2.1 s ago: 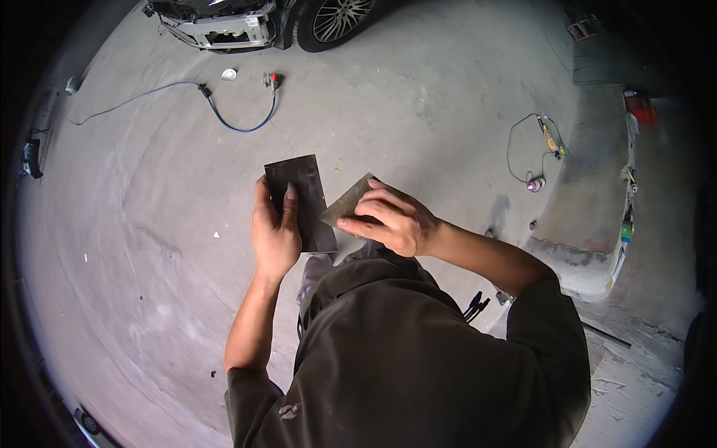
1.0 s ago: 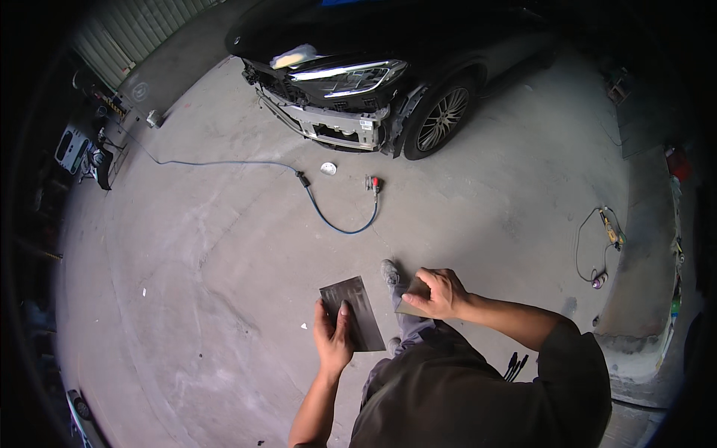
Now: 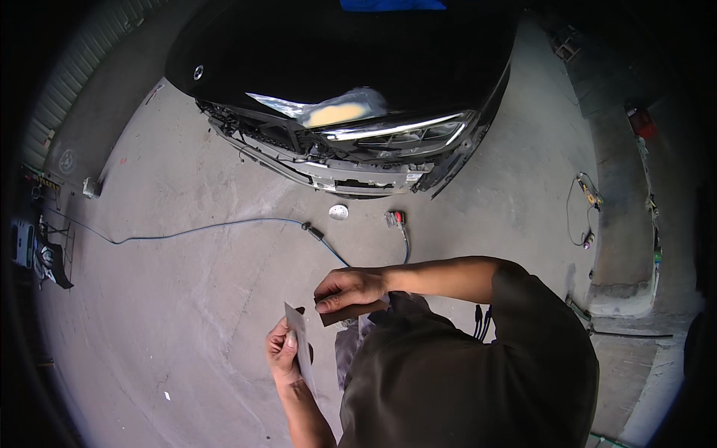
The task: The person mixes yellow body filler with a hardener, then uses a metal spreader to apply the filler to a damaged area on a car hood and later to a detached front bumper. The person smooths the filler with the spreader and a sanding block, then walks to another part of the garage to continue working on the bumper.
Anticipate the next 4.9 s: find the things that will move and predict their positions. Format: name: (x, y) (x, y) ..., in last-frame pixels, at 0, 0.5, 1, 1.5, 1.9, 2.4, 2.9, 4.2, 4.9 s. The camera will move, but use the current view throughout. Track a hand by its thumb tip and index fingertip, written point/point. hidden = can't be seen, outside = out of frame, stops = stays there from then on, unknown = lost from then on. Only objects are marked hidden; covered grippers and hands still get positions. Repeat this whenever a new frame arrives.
small steel spreader: (299, 342) (189, 245) (124, 207) (107, 149) (107, 113) (125, 76) (141, 51) (187, 72) (191, 60)
beige plastic spreader: (347, 311) (184, 248) (111, 187) (107, 121) (118, 86) (125, 57) (146, 38) (196, 34) hidden
left hand: (292, 333)/(293, 304) (169, 244)/(185, 227) (110, 202)/(112, 198) (98, 140)/(101, 139) (102, 104)/(103, 104) (129, 64)/(130, 64) (139, 45)/(140, 45) (185, 65)/(183, 69) (187, 52)/(189, 56)
right hand: (319, 312)/(340, 310) (182, 246)/(187, 235) (117, 187)/(108, 194) (113, 118)/(106, 120) (122, 83)/(119, 85) (128, 55)/(130, 49) (148, 37)/(149, 34) (194, 34)/(195, 37) (204, 48)/(206, 49)

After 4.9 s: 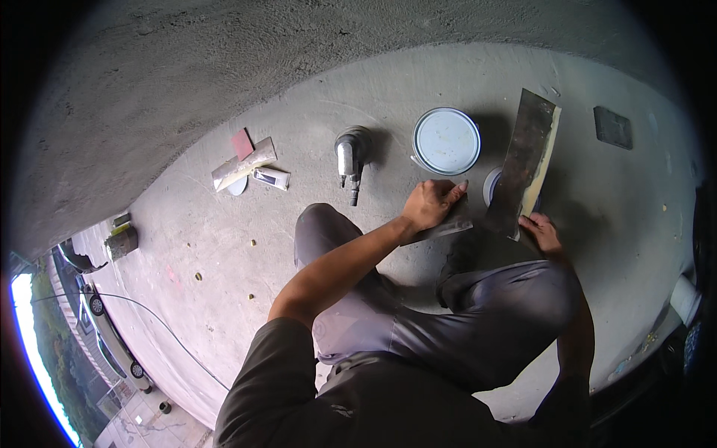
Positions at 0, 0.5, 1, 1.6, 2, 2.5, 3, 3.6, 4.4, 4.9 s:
small steel spreader: (445, 222) (408, 191) (437, 146) (446, 153) stops
beige plastic spreader: hidden hidden (527, 244) (569, 113) (414, 276) (396, 203) (346, 382) (331, 375) (340, 223) (378, 131)
long steel spreader with yellow edge: (523, 165) (517, 187) (539, 162) (428, 166) (350, 194) (336, 205) (337, 197) (345, 197) (364, 218) (379, 248)
left hand: (467, 186)/(454, 194) (420, 164)/(420, 164) (445, 134)/(444, 98) (385, 205)/(364, 128) (319, 234)/(286, 168) (295, 246)/(266, 186) (307, 218)/(297, 164) (319, 215)/(328, 174) (356, 236)/(389, 210) (383, 211)/(429, 199)
right hand: (520, 220)/(519, 223) (508, 234)/(512, 236) (527, 218)/(524, 217) (579, 95)/(581, 74) (394, 258)/(401, 182) (379, 216)/(386, 115) (357, 331)/(337, 285) (334, 326)/(320, 254) (344, 242)/(351, 168) (371, 113)/(438, 23)

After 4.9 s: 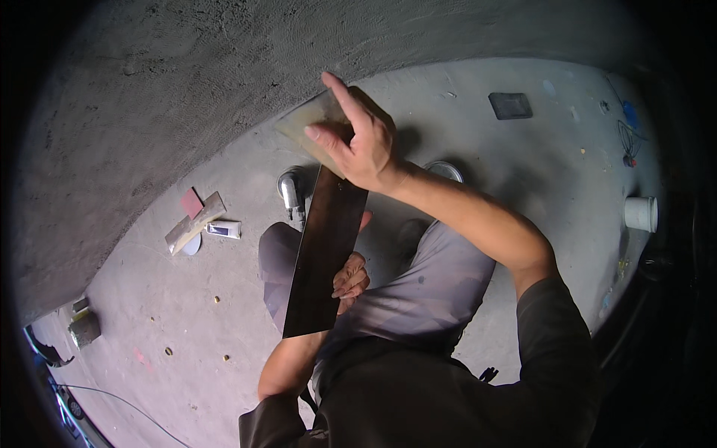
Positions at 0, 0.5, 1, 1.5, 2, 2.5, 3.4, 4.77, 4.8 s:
small steel spreader: (364, 159) (364, 159) (364, 159) (364, 159) (364, 159) (364, 159) (364, 159) (464, 172) (464, 176)
beige plastic spreader: (315, 129) (262, 254) (380, 71) (441, 90) (367, 248) (421, 173) (414, 193) (463, 245) (457, 249)
long steel spreader with yellow edge: (330, 230) (344, 170) (352, 211) (343, 206) (263, 126) (271, 105) (278, 106) stops
white hardener tube: (441, 190) (441, 190) (441, 190) (441, 190) (441, 190) hidden hidden (468, 222) (463, 228)
round grey can lid: (443, 172) (443, 172) (443, 172) (443, 172) (443, 172) (443, 172) (443, 172) (448, 191) (446, 193)
left hand: (326, 204)/(359, 189) (344, 212)/(368, 198) (334, 217)/(327, 193) (328, 231)/(302, 197) (250, 153)/(245, 140) (276, 123)/(278, 116) (293, 127)/(303, 142) (430, 210)/(447, 174) (431, 215)/(449, 180)
right hand: (310, 116)/(341, 59) (267, 269)/(242, 199) (398, 74)/(382, 62) (448, 72)/(445, 49) (372, 242)/(360, 214) (432, 161)/(424, 143) (422, 178)/(419, 167) (460, 223)/(467, 223) (457, 231)/(465, 231)

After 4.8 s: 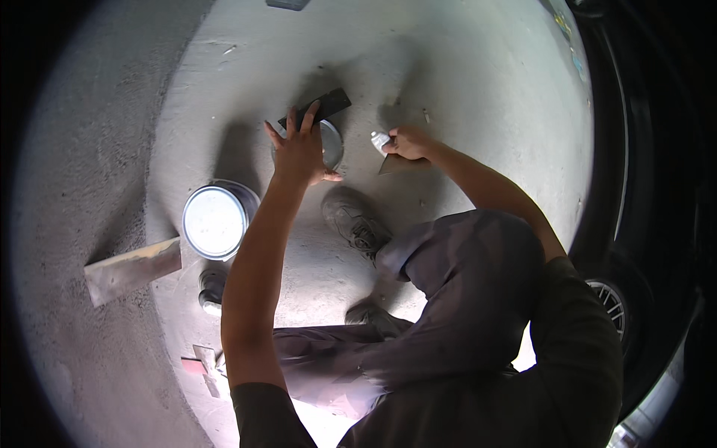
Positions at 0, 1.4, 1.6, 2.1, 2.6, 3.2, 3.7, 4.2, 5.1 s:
small steel spreader: (316, 111) (278, 189) (280, 188) (284, 184) (282, 186) (299, 127) (311, 118) (307, 128) (286, 228)
beige plastic spreader: (399, 164) (321, 159) (317, 164) (311, 160) (327, 144) (388, 92) (416, 95) (404, 93) (294, 181)
white hardener tube: (381, 142) (384, 170) (384, 170) (384, 170) (384, 170) (384, 170) (384, 170) (384, 170) hidden
round grey can lid: (320, 146) (314, 219) (316, 217) (319, 217) (315, 219) (321, 158) (327, 149) (312, 153) (312, 153)
left hand: (334, 178)/(312, 125) (344, 208)/(291, 195) (348, 209)/(295, 192) (348, 212)/(299, 192) (342, 213)/(295, 191) (338, 179)/(309, 140) (342, 171)/(318, 129) (350, 170)/(311, 140) (260, 230)/(255, 199)
right hand: (380, 150)/(389, 137) (325, 156)/(326, 154) (323, 159)/(325, 157) (315, 162)/(321, 161) (328, 135)/(334, 133) (398, 80)/(397, 80) (430, 87)/(429, 90) (416, 88)/(415, 84) (314, 206)/(293, 208)

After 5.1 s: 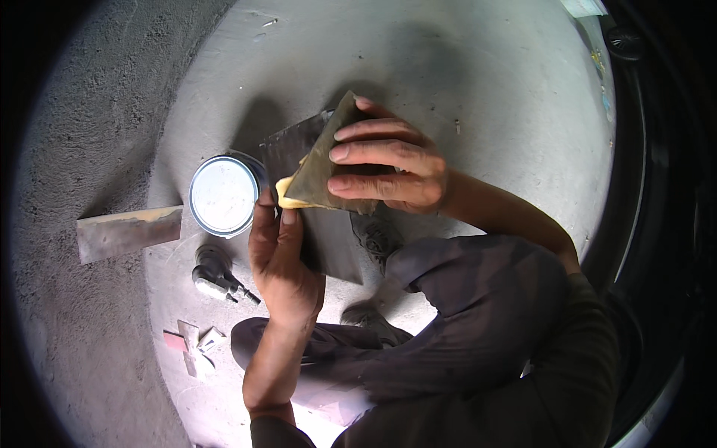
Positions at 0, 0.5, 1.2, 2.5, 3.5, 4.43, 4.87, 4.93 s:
small steel spreader: (314, 213) (308, 221) (247, 185) (317, 199) (334, 201) (339, 200) (327, 201) (325, 202)
beige plastic spreader: (333, 162) (360, 151) (326, 146) (285, 140) (303, 140) (306, 141) (296, 140) (294, 140)
white hardener tube: hidden hidden hidden (423, 146) (374, 164) (371, 165) (371, 171) (370, 171)
left hand: (282, 210)/(282, 176) (281, 228)/(283, 199) (233, 218)/(229, 209) (301, 213)/(296, 185) (319, 211)/(316, 185) (323, 208)/(324, 184) unknown
right hand: (348, 194)/(329, 191) (379, 181)/(355, 179) (351, 168)/(327, 163) (415, 140)/(416, 138) (375, 167)/(385, 156) (378, 169)/(382, 157) (376, 176)/(388, 167) (375, 177)/(388, 168)

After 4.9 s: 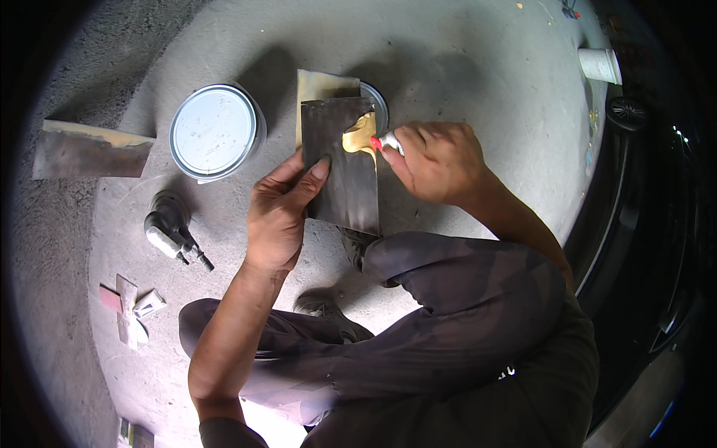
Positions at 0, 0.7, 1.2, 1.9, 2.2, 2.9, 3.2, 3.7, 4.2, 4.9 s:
small steel spreader: (329, 160) (307, 156) (196, 224) outside hidden outside outside outside outside outside
beige plastic spreader: (319, 82) (301, 74) (134, 90) outside hidden outside outside outside outside outside
long steel spreader with yellow edge: (93, 151) (93, 151) (93, 151) (91, 407) hidden outside outside outside outside outside
white hardener tube: (390, 141) (350, 118) (343, 155) (343, 155) (343, 155) hidden hidden hidden hidden hidden
right hand: (387, 151)/(404, 145) (355, 131)/(356, 107) (167, 110)/(164, 97) (73, 384)/(77, 354) unknown

